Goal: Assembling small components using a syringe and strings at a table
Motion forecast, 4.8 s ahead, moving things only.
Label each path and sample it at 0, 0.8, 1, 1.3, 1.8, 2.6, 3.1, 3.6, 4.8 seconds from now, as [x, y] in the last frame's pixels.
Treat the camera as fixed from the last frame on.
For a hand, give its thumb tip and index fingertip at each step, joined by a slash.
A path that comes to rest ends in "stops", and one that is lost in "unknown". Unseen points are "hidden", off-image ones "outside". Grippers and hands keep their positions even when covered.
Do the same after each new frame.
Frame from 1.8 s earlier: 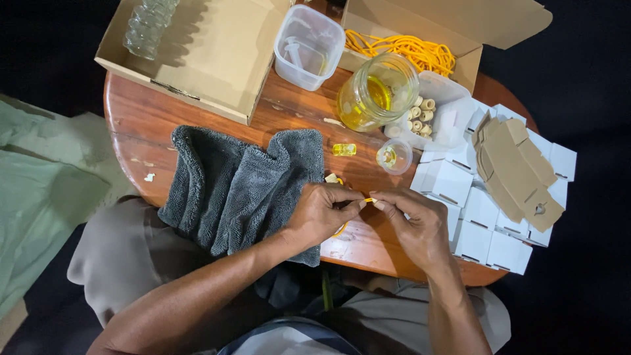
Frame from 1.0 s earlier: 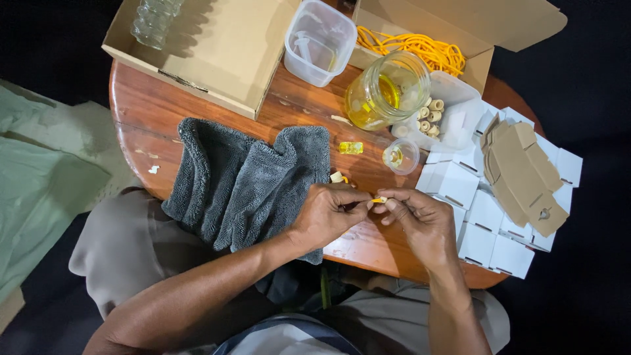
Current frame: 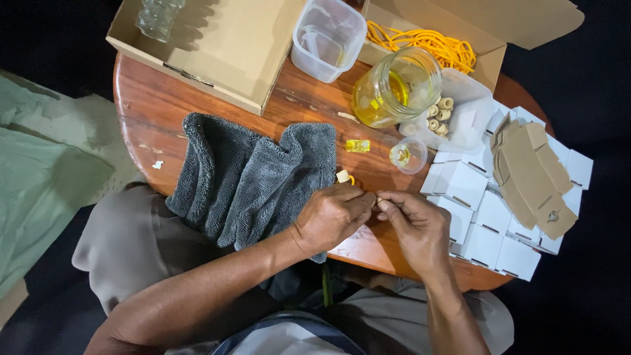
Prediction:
yellow cord: [375, 200] [413, 223] [442, 246] [449, 266] [398, 226] [403, 240] [417, 236] [437, 244] [403, 240]
wooden bottle cap: [343, 177] hidden hidden hidden [380, 225] [372, 212] [392, 222] [415, 222] [390, 225]
small glass bottle of yellow liquid: [358, 146] [358, 146] [358, 146] [358, 146] [358, 146] [358, 146] [358, 146] [377, 193] [370, 220]
left hand: [371, 208]/[370, 207] [395, 221]/[398, 212] [390, 225]/[393, 219] [391, 240]/[401, 231] [383, 234]/[392, 216] [373, 217]/[376, 204] [361, 175]/[362, 154] [371, 200]/[383, 190] [375, 230]/[383, 222]
right hand: [384, 202]/[381, 193] [451, 220]/[441, 223] [567, 260]/[557, 249] [537, 273]/[536, 266] [394, 232]/[395, 227] [384, 226]/[380, 219] [390, 229]/[394, 218] [413, 229]/[417, 217] [393, 232]/[395, 225]

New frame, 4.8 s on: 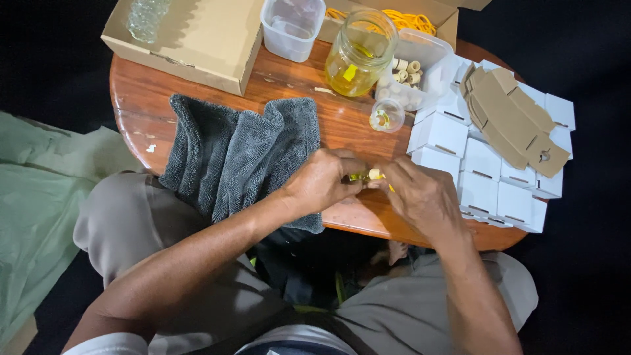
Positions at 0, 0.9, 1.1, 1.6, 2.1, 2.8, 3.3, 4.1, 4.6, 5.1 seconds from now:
yellow cord: [389, 185] [382, 176] [380, 177] [379, 174] [396, 162] [421, 146] [485, 177] [447, 147] [397, 142] [415, 135]
wooden bottle cap: [375, 175] [372, 175] [372, 175] [372, 171] [373, 171] [353, 123] [367, 136] [352, 116] [339, 97] [341, 96]
small glass bottle of yellow liquid: [356, 177] [353, 179] [354, 177] [357, 177] [361, 176] [343, 126] [342, 123] [341, 119] [333, 105] [336, 104]
left hand: [362, 184]/[369, 175] [360, 186]/[364, 178] [360, 183]/[366, 176] [361, 183]/[360, 180] [361, 182]/[357, 179] [340, 132]/[341, 120] [352, 137]/[357, 135] [338, 122]/[340, 109] [327, 115]/[327, 108] [316, 140]/[310, 94]
right hand: [378, 180]/[379, 173] [367, 185]/[380, 169] [372, 182]/[377, 174] [362, 178]/[375, 171] [372, 177]/[378, 170] [445, 149]/[445, 161] [513, 158]/[514, 151] [462, 154]/[453, 166] [512, 133]/[506, 126] [513, 102]/[529, 68]

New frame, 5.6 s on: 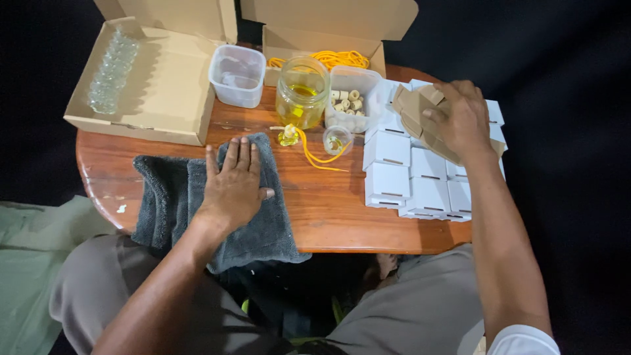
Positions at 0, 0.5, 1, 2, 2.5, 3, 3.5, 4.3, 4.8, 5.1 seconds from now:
die-cut cardboard box blank: [439, 120] [441, 122] [473, 109] [336, 222] [337, 190] [332, 201] [333, 211] [326, 223] [323, 222] [326, 217]
left hand: [274, 190]/[254, 149] [275, 183]/[265, 152] [286, 174]/[284, 147] [303, 187]/[308, 168] [309, 188]/[312, 185] [314, 193]/[319, 165] [319, 196]/[324, 170] [318, 193]/[317, 167] [316, 194]/[320, 169] [314, 190]/[317, 166]
right hand: [428, 114]/[435, 87] [432, 104]/[436, 94] [497, 77]/[504, 74] [368, 200]/[354, 196] [365, 177]/[380, 142] [360, 178]/[384, 137] [375, 170]/[357, 174] [355, 179]/[351, 167] [350, 180]/[339, 162] [360, 176]/[354, 151]

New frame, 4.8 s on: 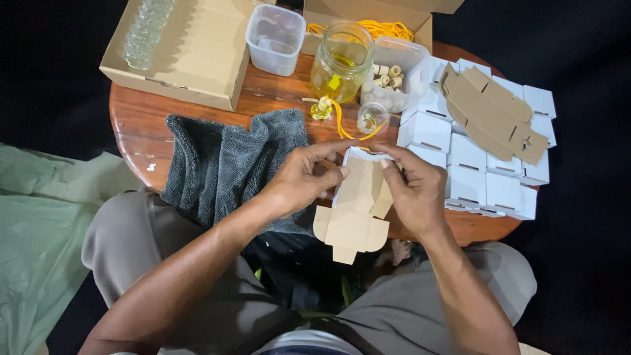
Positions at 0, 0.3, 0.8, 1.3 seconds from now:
die-cut cardboard box blank: [357, 200] [361, 196] [369, 197] [368, 198]
right hand: [385, 161]/[376, 140] [397, 158]/[393, 129] [402, 156]/[394, 129] [388, 159]/[378, 137]

